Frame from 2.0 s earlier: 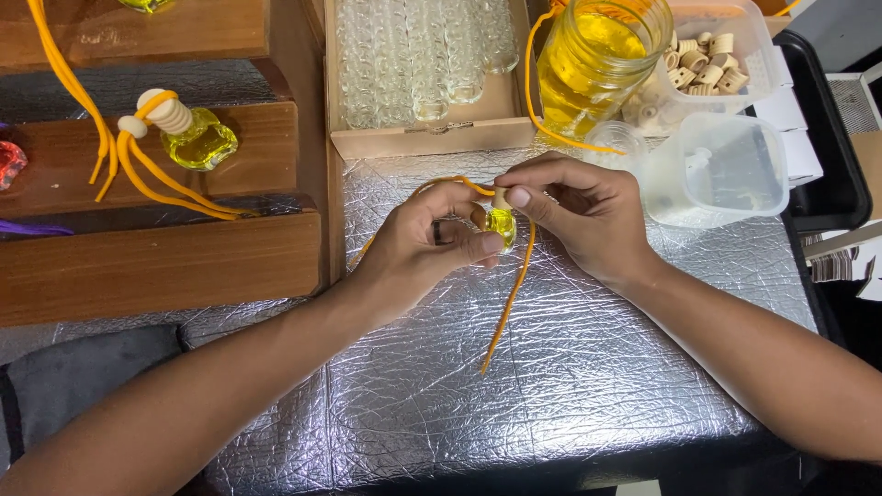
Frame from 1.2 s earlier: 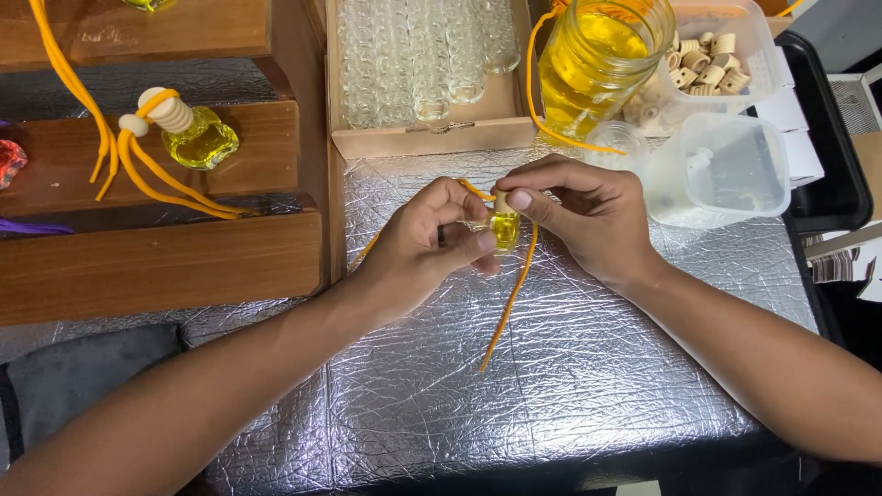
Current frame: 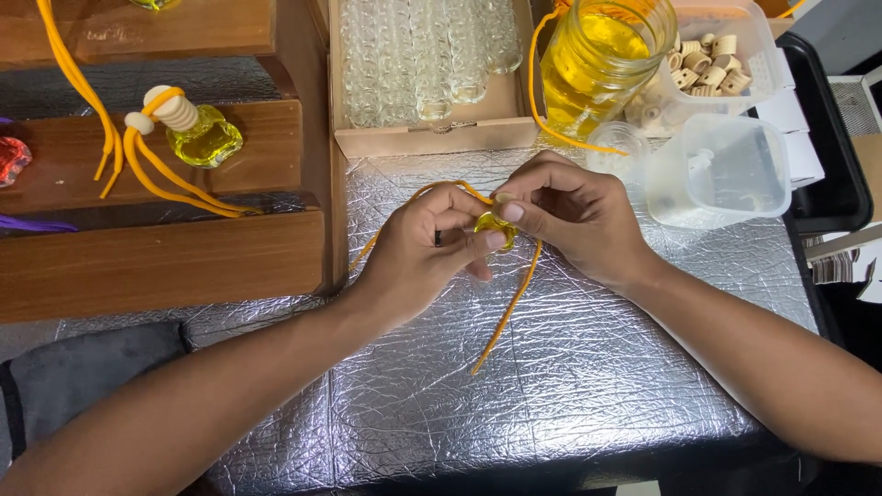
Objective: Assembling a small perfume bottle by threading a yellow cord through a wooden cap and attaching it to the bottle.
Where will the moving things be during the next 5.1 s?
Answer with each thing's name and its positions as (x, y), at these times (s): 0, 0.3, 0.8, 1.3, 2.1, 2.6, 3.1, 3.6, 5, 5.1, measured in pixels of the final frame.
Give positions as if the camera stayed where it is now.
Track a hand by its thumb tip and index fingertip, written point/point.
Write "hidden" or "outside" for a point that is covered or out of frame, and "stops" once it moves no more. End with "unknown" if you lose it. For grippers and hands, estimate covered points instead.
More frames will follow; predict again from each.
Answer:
small glass perfume bottle with yellow liquid: (495, 230) (499, 230) (499, 227) (495, 234) (493, 231) (485, 215) (483, 220) (488, 220) (487, 231) (488, 230)
yellow-orange cord: (531, 269) (525, 265) (527, 265) (523, 266) (523, 266) (500, 255) (456, 248) (458, 214) (518, 225) (519, 224)
left hand: (502, 236)/(497, 222) (483, 223)/(493, 212) (510, 249)/(500, 227) (521, 257)/(490, 231) (517, 245)/(487, 226) (460, 216)/(492, 196) (456, 199)/(478, 191) (492, 239)/(485, 202) (482, 247)/(478, 213) (484, 246)/(479, 207)
right hand: (502, 211)/(496, 196) (513, 197)/(497, 186) (509, 208)/(495, 195) (502, 220)/(489, 198) (506, 217)/(498, 195) (514, 197)/(505, 169) (500, 215)/(506, 208) (526, 218)/(519, 183) (487, 229)/(489, 205) (490, 226)/(489, 201)

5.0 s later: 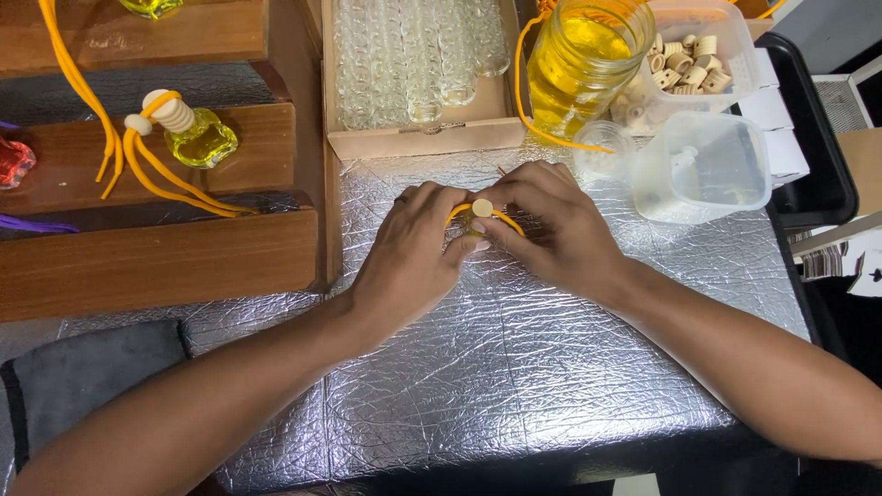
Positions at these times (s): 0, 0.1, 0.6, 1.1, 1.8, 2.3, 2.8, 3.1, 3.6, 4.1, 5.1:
yellow-orange cord: (506, 219) (507, 218) (448, 210) (511, 211) (503, 230) (504, 225) (504, 226) (488, 219) (484, 231) (480, 242) (484, 258)
left hand: (472, 241)/(468, 209) (474, 241)/(469, 203) (487, 233)/(464, 199) (357, 318)/(405, 330) (405, 313)/(438, 315) (412, 309)/(456, 319) (475, 247)/(474, 244) (472, 234)/(468, 229) (474, 234)/(481, 206) (478, 229)/(484, 225) (477, 247)/(489, 245)
right hand: (476, 223)/(477, 200) (478, 220)/(477, 196) (504, 200)/(492, 170) (539, 234)/(529, 205) (522, 242)/(521, 243) (538, 278)/(512, 268) (521, 237)/(521, 235) (512, 232)/(523, 240) (496, 250)/(509, 257) (486, 248)/(497, 259) (491, 239)/(486, 231)

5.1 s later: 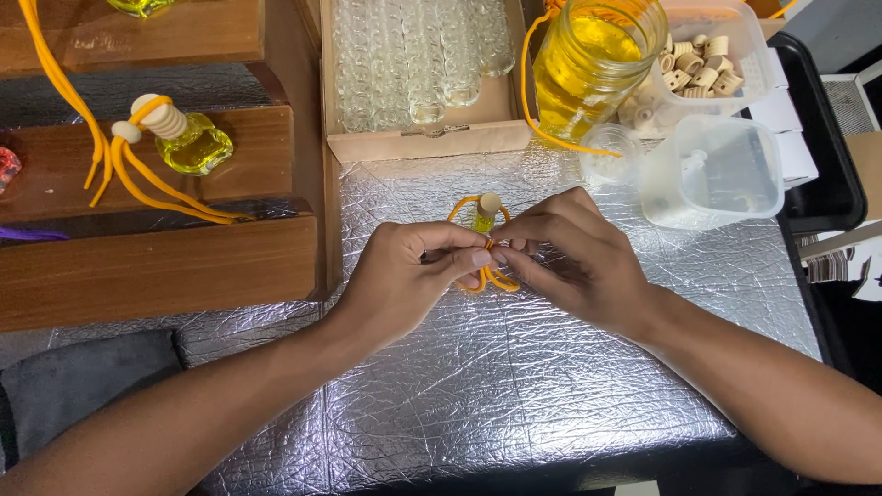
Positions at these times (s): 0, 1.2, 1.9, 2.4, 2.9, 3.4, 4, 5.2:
yellow-orange cord: (489, 269) (500, 272) (503, 275) (500, 275) (500, 276) (502, 276) (504, 276) (503, 254)
left hand: (482, 257)/(494, 254) (483, 263)/(500, 260) (491, 269)/(506, 274) (489, 264)/(502, 268) (487, 267)/(499, 273) (490, 268)/(503, 274) (489, 270)/(499, 276) (503, 288)/(510, 278)
right hand: (497, 249)/(492, 241) (506, 246)/(505, 245) (506, 247)/(503, 247) (519, 247)/(504, 246) (513, 250)/(499, 248) (507, 250)/(502, 249) (505, 249)/(500, 249) (662, 123)/(684, 133)

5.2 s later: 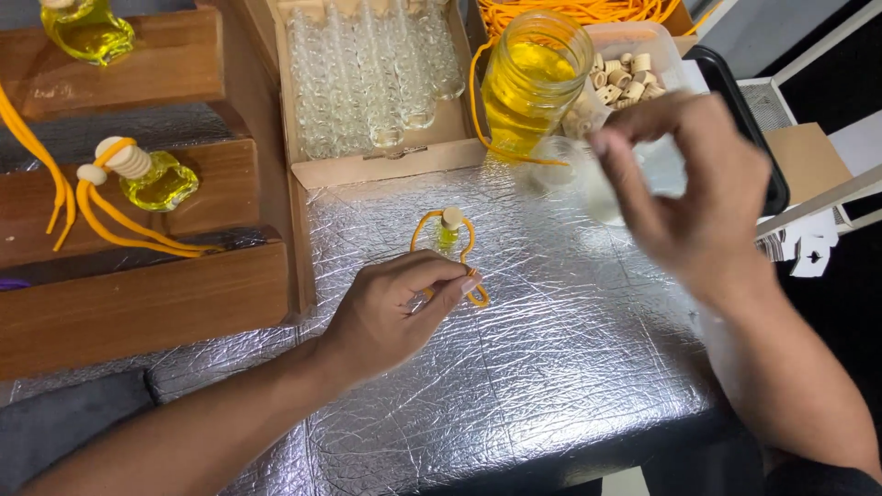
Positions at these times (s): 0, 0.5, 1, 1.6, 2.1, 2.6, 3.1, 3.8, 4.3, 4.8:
yellow-orange cord: (467, 262) (471, 263) (468, 263) (466, 260) (460, 276) (466, 278) (465, 289) (466, 291) (460, 293) (455, 295)
small round wooden bead: hidden hidden hidden (515, 201) (500, 230) (512, 252) (480, 271) (474, 267) (470, 268) (468, 274)
left hand: (470, 294)/(475, 284) (467, 294)/(477, 279) (466, 296)/(477, 280) (459, 284)/(469, 271) (447, 262)/(454, 272) (454, 267)/(463, 272) (457, 280)/(471, 284) (463, 283)/(475, 284) (456, 275)/(468, 280) (455, 278)/(466, 276)
right hand: (592, 134)/(612, 141) (619, 40)/(639, 33) (615, 39)/(645, 31) (521, 223)/(524, 192) (513, 236)/(495, 221) (524, 260)/(508, 245) (490, 279)/(509, 237) (480, 279)/(472, 242) (480, 274)/(467, 254) (481, 271)/(470, 264)

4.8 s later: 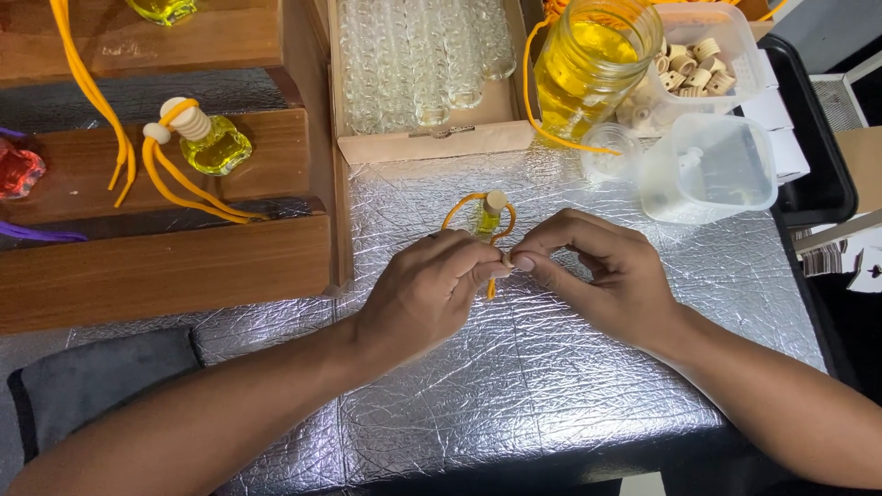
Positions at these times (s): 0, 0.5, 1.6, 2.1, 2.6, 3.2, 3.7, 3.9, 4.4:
yellow-orange cord: (492, 281) (492, 283) (530, 266) (544, 266) (529, 283) (523, 282) (513, 274) (504, 288) (501, 279)
small round wooden bead: (506, 260) (509, 265) hidden hidden hidden hidden (506, 242) (505, 264) (497, 254)
left hand: (493, 264)/(504, 263) (499, 270)/(508, 265) (517, 276)/(522, 270) (517, 279)/(518, 273) (511, 274)/(512, 252) (501, 259)/(509, 261) (482, 274)/(485, 287) (498, 266)/(498, 306) (497, 252)/(505, 286)
right hand: (521, 259)/(511, 250) (522, 260)/(517, 259) (556, 254)/(554, 251) (592, 254)/(594, 252) (576, 333)/(585, 331) (531, 231)/(528, 272) (513, 269)/(512, 282) (505, 285)/(508, 298) (498, 296)/(508, 306)

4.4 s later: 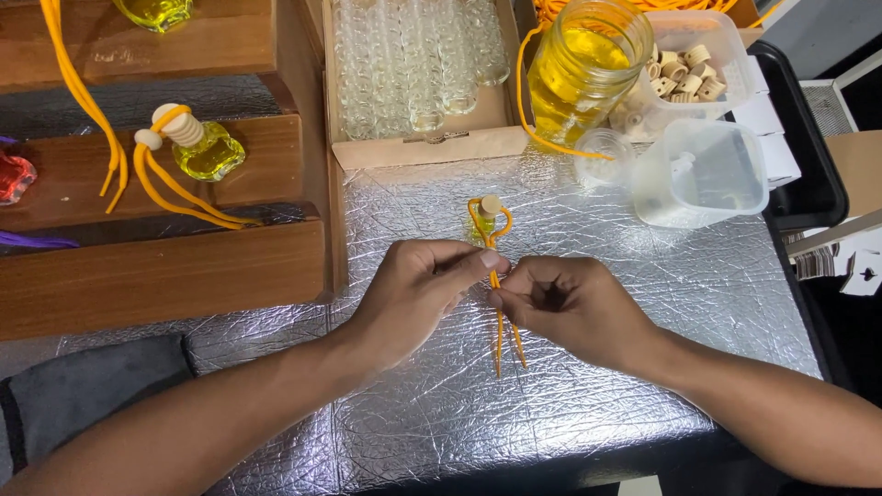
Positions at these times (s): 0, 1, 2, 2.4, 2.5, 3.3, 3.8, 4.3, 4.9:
small glass perfume bottle with yellow liquid: (484, 223) (484, 223) (484, 221) (483, 221) (484, 221) (482, 216) (487, 206) (475, 197) (466, 212)
wooden bottle cap: (491, 205) (491, 205) (493, 207) (490, 208) (491, 207) (492, 209) (476, 207) (483, 207) (474, 190)
yellow-orange cord: (496, 285) (490, 291) (493, 291) (483, 289) (483, 289) (509, 268) (505, 243) (508, 253) (517, 250)
small round wooden bead: (492, 260) (485, 229) (492, 227) (485, 227) (488, 225) (489, 228) (476, 225) (484, 222) (482, 201)
left hand: (492, 259)/(500, 293) (491, 229)/(505, 244) (459, 245)/(469, 206) (464, 229)/(469, 234) (474, 234)/(477, 242) (479, 244)/(479, 248) (471, 236)/(468, 240) (478, 240)/(477, 243) (432, 236)/(476, 215)
right hand: (494, 302)/(504, 313) (495, 345)/(505, 347) (509, 251)/(498, 218) (519, 234)/(502, 230) (515, 243)/(503, 241) (503, 254)/(506, 246) (507, 255)/(513, 252) (508, 243)/(503, 243) (502, 230)/(489, 243)

